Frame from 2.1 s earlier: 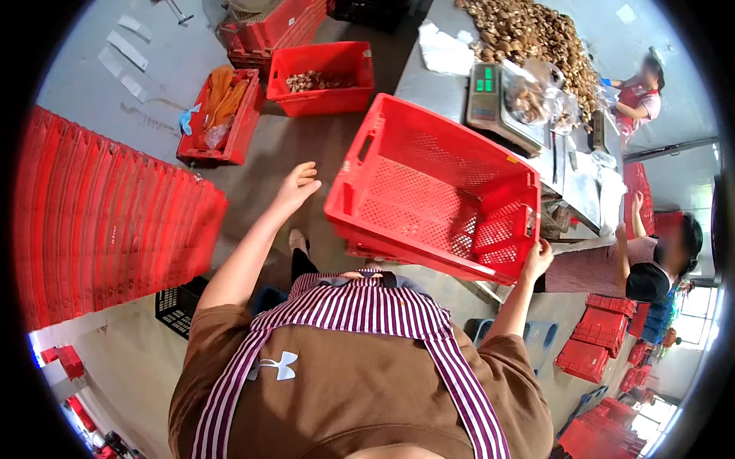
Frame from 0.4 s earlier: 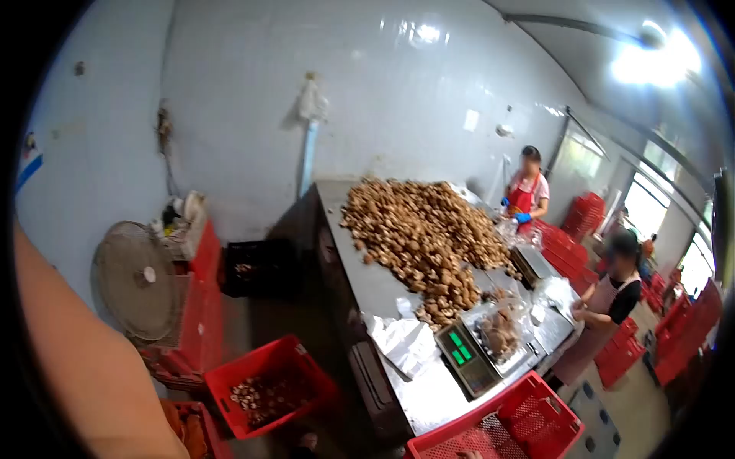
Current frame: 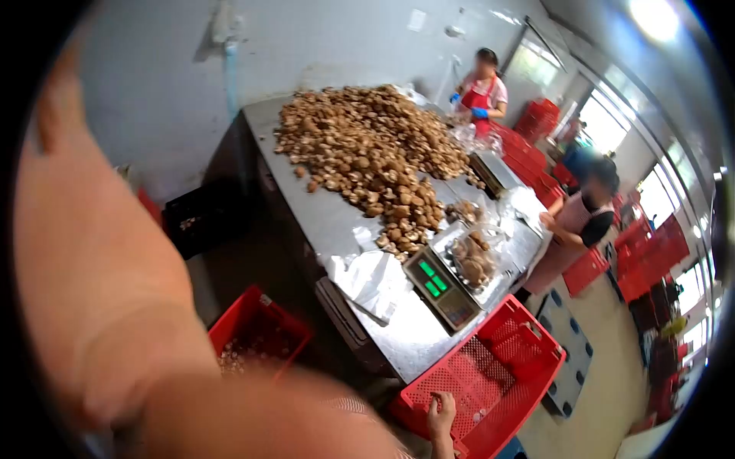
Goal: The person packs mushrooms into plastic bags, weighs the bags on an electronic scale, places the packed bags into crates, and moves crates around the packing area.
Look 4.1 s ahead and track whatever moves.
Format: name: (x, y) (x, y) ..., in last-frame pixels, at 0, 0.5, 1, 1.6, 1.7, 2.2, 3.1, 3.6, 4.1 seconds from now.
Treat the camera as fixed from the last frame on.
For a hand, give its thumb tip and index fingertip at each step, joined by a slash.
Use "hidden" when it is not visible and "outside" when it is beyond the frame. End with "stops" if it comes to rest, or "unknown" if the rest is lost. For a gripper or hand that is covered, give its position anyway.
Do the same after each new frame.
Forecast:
stack of empty plastic bags: (370, 282) (370, 282) (373, 282) (348, 237) (347, 238) (359, 215) (363, 198) (361, 202) (356, 201)
round brown mushroom: hidden hidden hidden hidden hidden hidden (385, 217) (362, 218) (333, 200)
left hand: (241, 215)/(177, 34) (375, 282)/(376, 266) (361, 270)/(350, 254) (345, 213)/(346, 209) (345, 213)/(347, 208) (363, 199)/(363, 191) (387, 209)/(393, 216) (368, 208)/(370, 217) (340, 189)/(340, 198)
right hand: (435, 401)/(434, 396) (444, 359)/(444, 355) (389, 302)/(399, 303) (367, 270)/(368, 271) (372, 263)/(374, 265) (413, 212)/(417, 209) (406, 208)/(414, 201) (395, 227)/(403, 215) (371, 200)/(378, 194)

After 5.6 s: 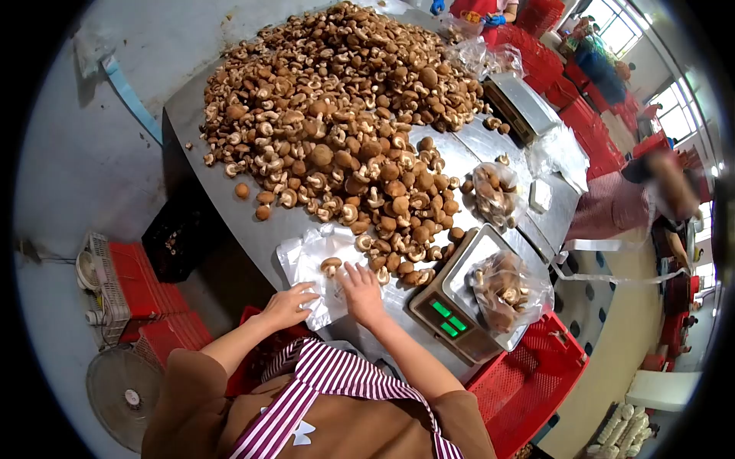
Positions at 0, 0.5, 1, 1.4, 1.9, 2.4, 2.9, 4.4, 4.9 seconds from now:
round brown mushroom: hidden (307, 297) (314, 306) (264, 343) hidden hidden hidden (253, 369) (244, 376)
left hand: (309, 313)/(317, 300) (293, 280)/(310, 284) (307, 296)/(319, 292) (267, 337)/(269, 332) (271, 340)/(273, 334) (275, 390)/(274, 385) (293, 427)/(293, 423) (260, 368)/(256, 366) (242, 378)/(243, 371)
right hand: (351, 289)/(340, 272) (383, 322)/(380, 316) (381, 326)/(377, 320) (401, 332)/(398, 326) (394, 338)/(390, 333) (371, 349)/(365, 347) (341, 403)/(338, 400) (304, 408)/(304, 407) (323, 414)/(323, 413)

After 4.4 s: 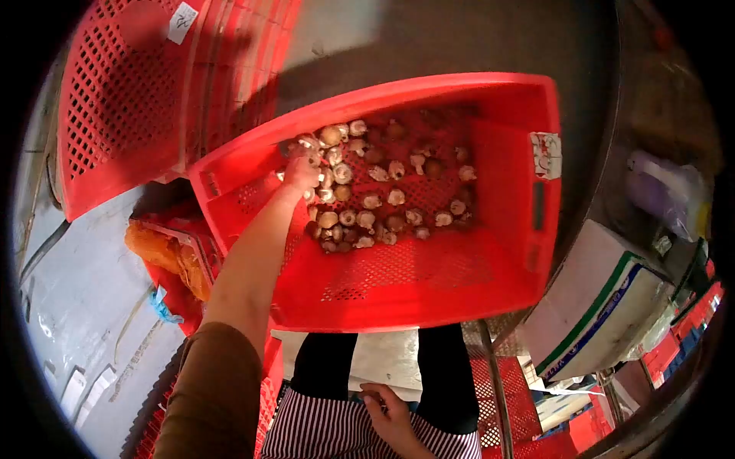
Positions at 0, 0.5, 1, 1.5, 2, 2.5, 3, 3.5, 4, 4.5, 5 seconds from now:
round brown mushroom: (301, 154) (359, 341) hidden hidden hidden hidden hidden hidden hidden hidden hidden
left hand: (315, 167)/(314, 154) (341, 358)/(369, 303) unknown
right hand: (367, 398)/(364, 389) (377, 410)/(374, 401) outside outside unknown

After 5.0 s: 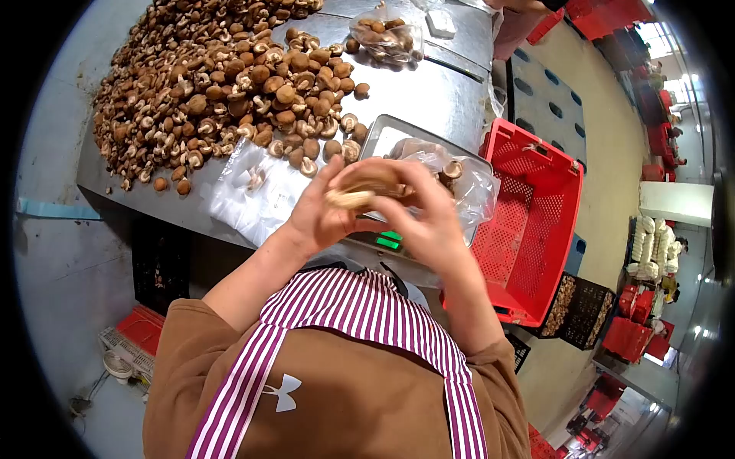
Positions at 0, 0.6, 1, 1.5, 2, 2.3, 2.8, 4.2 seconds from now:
clear bag of mushrooms: (446, 184) (446, 184) (462, 188) (485, 209) (491, 219) (450, 200) (498, 199) (493, 197)
left hand: (334, 156)/(375, 166) (259, 142)/(277, 152) (420, 174)/(417, 153) (439, 179)/(439, 184) (444, 183)/(452, 173) (499, 242)/(514, 240) (466, 210)/(483, 175) (444, 216)/(429, 168)
right hand: (384, 199)/(387, 166) (492, 227)/(501, 212) (458, 209)/(478, 203) (456, 225)/(472, 219) (460, 222)/(475, 200) (429, 217)/(474, 176) (504, 179)/(476, 166) (453, 208)/(447, 170)

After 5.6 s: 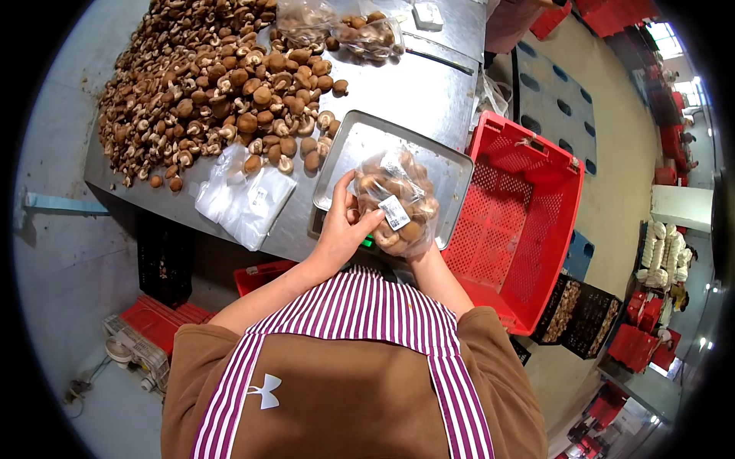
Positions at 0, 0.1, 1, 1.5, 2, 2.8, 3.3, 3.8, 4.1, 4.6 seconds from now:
clear bag of mushrooms: (396, 202) (395, 203) (394, 187) (416, 205) (422, 198) (396, 180) (406, 192) (401, 182) (400, 182) (381, 182)
left hand: (378, 213)/(354, 175) (377, 214)/(353, 176) (330, 192)/(331, 176) (416, 200)/(401, 157) (412, 151)/(414, 171) (369, 130)/(370, 135) (406, 154)/(403, 163) (370, 101)/(379, 104) (360, 112)/(353, 96) (267, 198)/(263, 188)
right hand: (386, 212)/(373, 186) (388, 209)/(370, 188) (436, 189)/(453, 157) (447, 186)/(476, 168) (474, 198)/(461, 189) (418, 223)/(422, 221) (437, 160)/(419, 147) (415, 212)/(412, 199) (452, 197)/(456, 181) (398, 193)/(421, 145)

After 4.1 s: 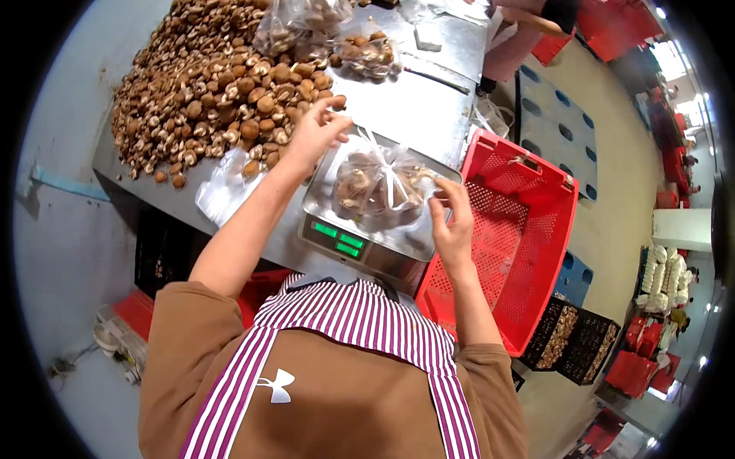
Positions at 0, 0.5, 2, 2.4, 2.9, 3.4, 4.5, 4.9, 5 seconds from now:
clear bag of mushrooms: (381, 186) (363, 185) (441, 277) (447, 280) (440, 278) (440, 278) (440, 278) hidden hidden
clear bag of mushrooms: (367, 55) (367, 55) (377, 51) (377, 57) (396, 49) (380, 188) (371, 199) (373, 197) (375, 193)
left hand: (347, 118)/(344, 105) (261, 199)/(258, 190) (367, 51)/(351, 35) (373, 31)/(372, 30) outside (319, 130)/(323, 124) (324, 196)/(322, 167) (357, 223)/(357, 199) (359, 211)/(357, 197)
right hand: (432, 202)/(436, 186) (380, 198)/(405, 152) (458, 272)/(460, 271) (469, 290)/(468, 288) (455, 160)/(476, 139) (447, 176)/(442, 173) (442, 229)/(448, 217) (381, 228)/(392, 215) (384, 218)/(392, 213)

